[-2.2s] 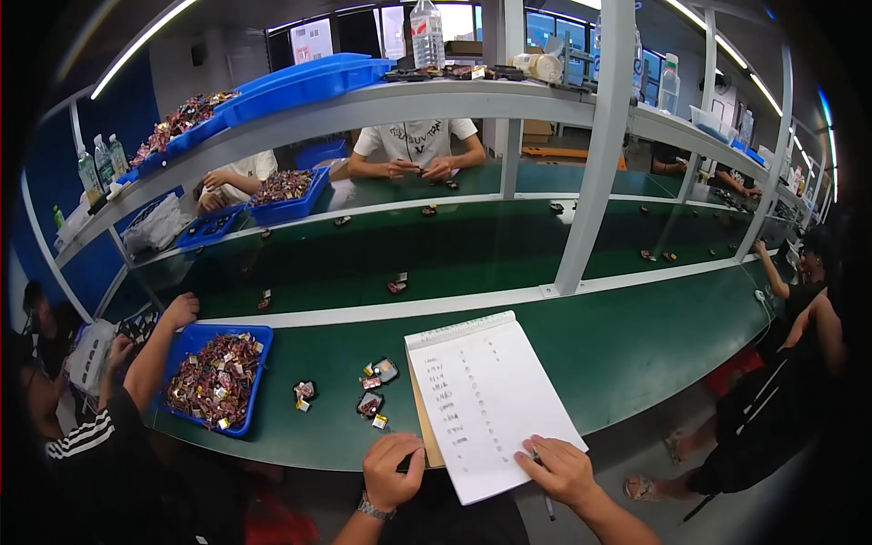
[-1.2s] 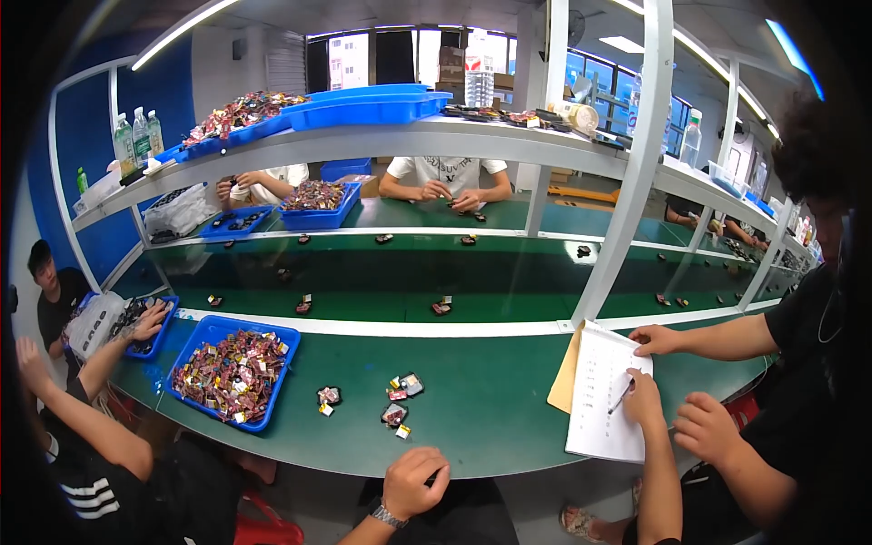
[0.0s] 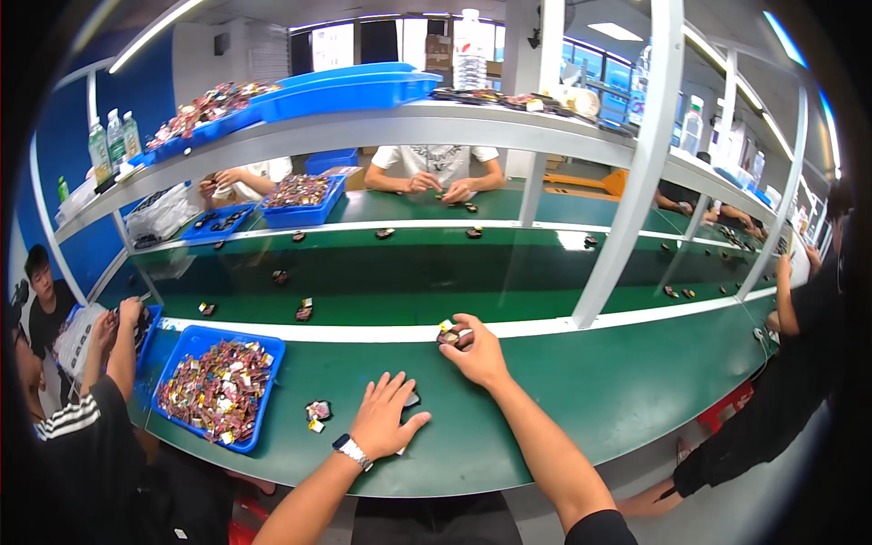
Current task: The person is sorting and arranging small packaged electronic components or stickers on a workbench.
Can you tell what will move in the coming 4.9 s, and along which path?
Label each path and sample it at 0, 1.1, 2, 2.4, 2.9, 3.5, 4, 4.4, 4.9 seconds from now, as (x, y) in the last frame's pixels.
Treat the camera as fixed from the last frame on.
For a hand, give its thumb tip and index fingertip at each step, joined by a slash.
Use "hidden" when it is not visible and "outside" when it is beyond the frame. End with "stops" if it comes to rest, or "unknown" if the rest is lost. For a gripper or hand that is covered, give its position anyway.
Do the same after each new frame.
black casing with circuit board and battery: (454, 335) (416, 348) (419, 346) (419, 344) (425, 353) (436, 352) stops
left hand: (423, 417)/(409, 383) (408, 347)/(410, 345) (413, 354)/(417, 346) (413, 353)/(416, 345) (416, 359)/(420, 348) (415, 364)/(419, 348) (410, 360)/(417, 346) stops
right hand: (443, 347)/(457, 319) (431, 352)/(433, 340) (427, 362)/(424, 351) (426, 363)/(423, 352) (430, 367)/(429, 358) (425, 366)/(426, 363) (420, 367)/(419, 360) stops

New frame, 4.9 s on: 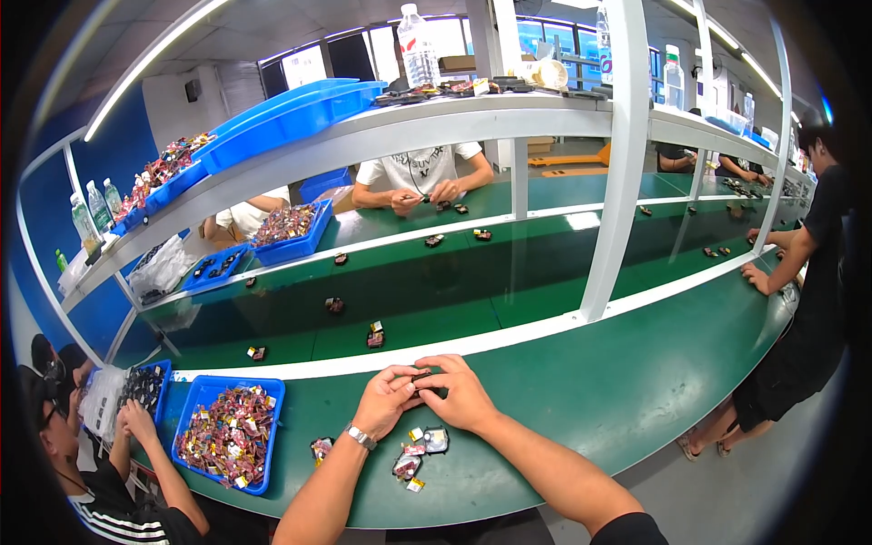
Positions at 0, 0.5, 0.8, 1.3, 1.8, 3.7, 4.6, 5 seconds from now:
left hand: (412, 383)/(414, 372) (407, 385)/(408, 373) (410, 381)/(410, 369) (413, 378)/(416, 365) (415, 377)/(418, 366) (398, 363)/(420, 367) (410, 382)/(415, 369) (409, 389)/(414, 367)
right hand: (424, 392)/(417, 383) (423, 391)/(417, 384) (425, 389)/(417, 383) (426, 382)/(422, 375) (427, 383)/(422, 374) (431, 389)/(427, 349) (426, 395)/(425, 392) (423, 387)/(424, 385)

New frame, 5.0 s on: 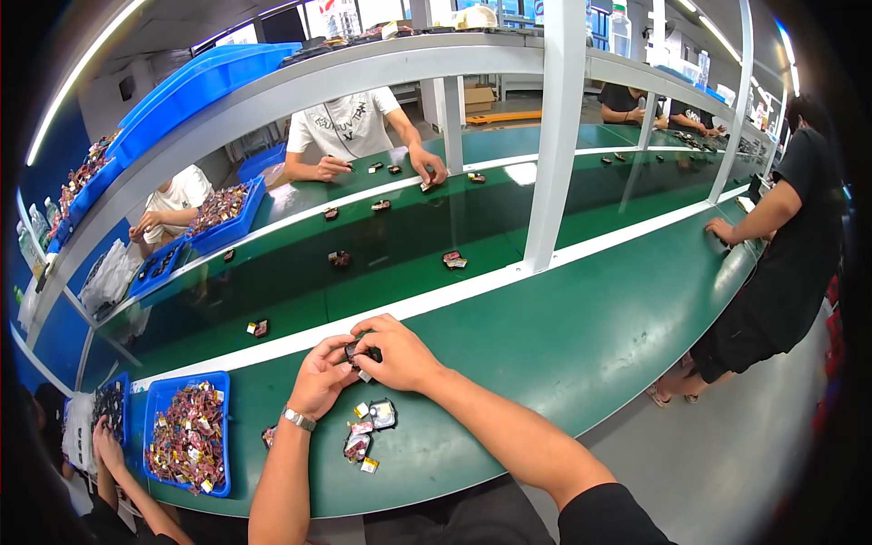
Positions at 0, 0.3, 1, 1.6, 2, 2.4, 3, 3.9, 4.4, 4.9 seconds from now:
black casing with circuit board and battery: (357, 354) (351, 360) (285, 381) (265, 381) (274, 375) (265, 377) (249, 381) (272, 364) (342, 284) (361, 276)
left hand: (348, 363)/(350, 339) (348, 361)/(351, 342) (349, 356)/(356, 340) (345, 354)/(350, 339) (343, 355)/(346, 340) (345, 351)/(349, 335) (350, 349)/(354, 333) (343, 349)/(344, 334) (339, 341)/(341, 332) (321, 341)/(319, 333)
right hand: (362, 359)/(362, 356) (361, 367)/(358, 362) (361, 363)/(357, 355) (359, 362)/(352, 352) (355, 365)/(345, 353) (357, 353)/(350, 343) (360, 353)/(355, 347) (352, 358)/(344, 344) (396, 279)/(400, 268) (336, 309)/(351, 288)

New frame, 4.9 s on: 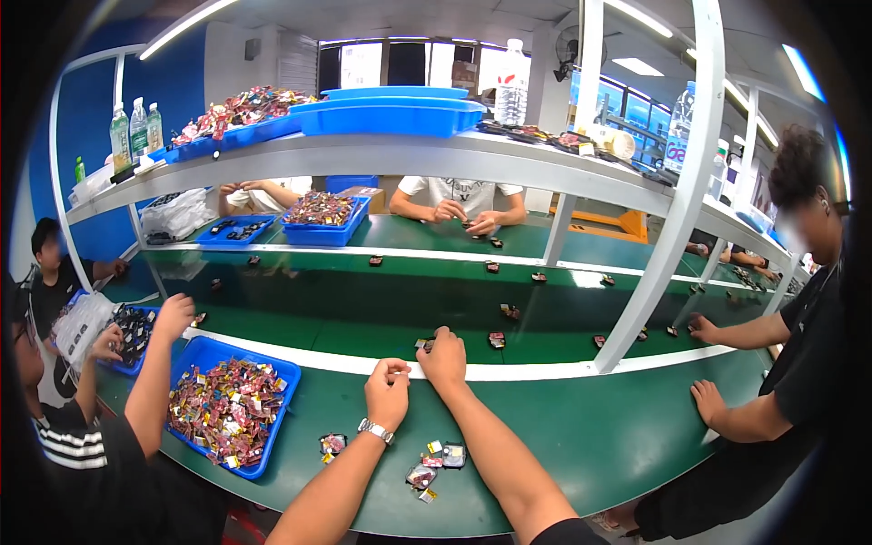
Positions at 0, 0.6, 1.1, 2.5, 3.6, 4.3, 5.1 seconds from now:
black casing with circuit board and battery: (426, 346) (454, 382) (474, 382) (459, 389) (469, 393) stops
black casing with circuit board and battery: (510, 311) (510, 311) (543, 312) hidden hidden (517, 434) (517, 434)
left hand: (402, 374)/(403, 366) (420, 383)/(428, 373) (420, 388)/(423, 380) (431, 393)/(436, 373) (435, 394)/(441, 380) (431, 392)/(436, 379) (428, 390)/(430, 377)
right hand: (419, 351)/(439, 337) (487, 348)/(497, 320) (517, 325)/(532, 309) (446, 396)/(444, 384) (445, 403)/(444, 398) (442, 401)/(437, 391) (437, 400)/(434, 389)

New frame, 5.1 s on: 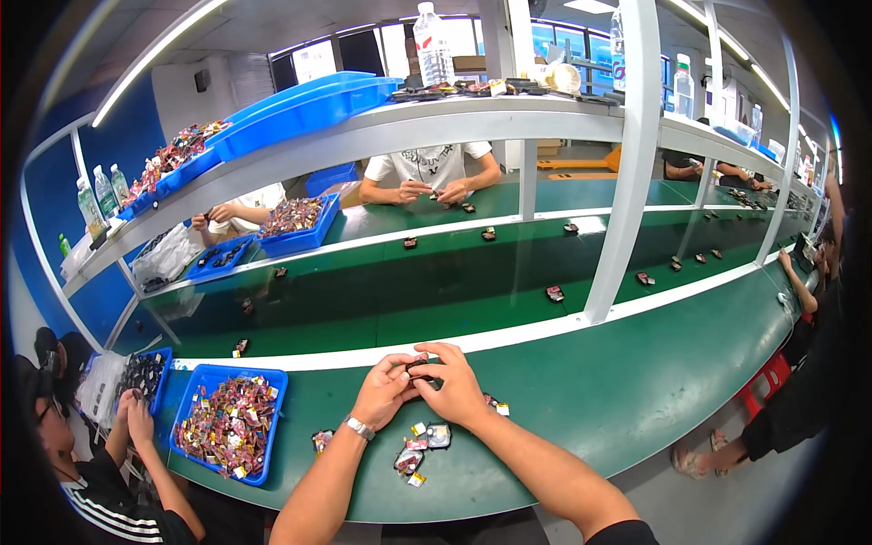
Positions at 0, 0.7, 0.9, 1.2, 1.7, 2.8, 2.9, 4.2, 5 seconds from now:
black casing with circuit board and battery: (420, 371) (386, 376) (377, 376) (376, 379) (389, 366) (495, 295) stops
black casing with circuit board and battery: (495, 405) (495, 405) (495, 405) (495, 405) (495, 405) (460, 390) (454, 384) (416, 378) (422, 381)
left hand: (408, 372)/(410, 358) (411, 369)/(415, 356) (412, 369)/(416, 355) (413, 369)/(416, 355) (412, 369)/(414, 354) (419, 366)/(428, 355) (420, 366)/(430, 355) (420, 370)/(431, 358) (424, 379)/(432, 364)
right hand: (418, 381)/(413, 370) (422, 374)/(418, 365) (423, 374)/(419, 365) (424, 373)/(420, 366) (419, 375)/(417, 364) (465, 399)/(469, 367) (458, 391)/(461, 359) (439, 387)/(437, 380) (434, 386)/(432, 381)

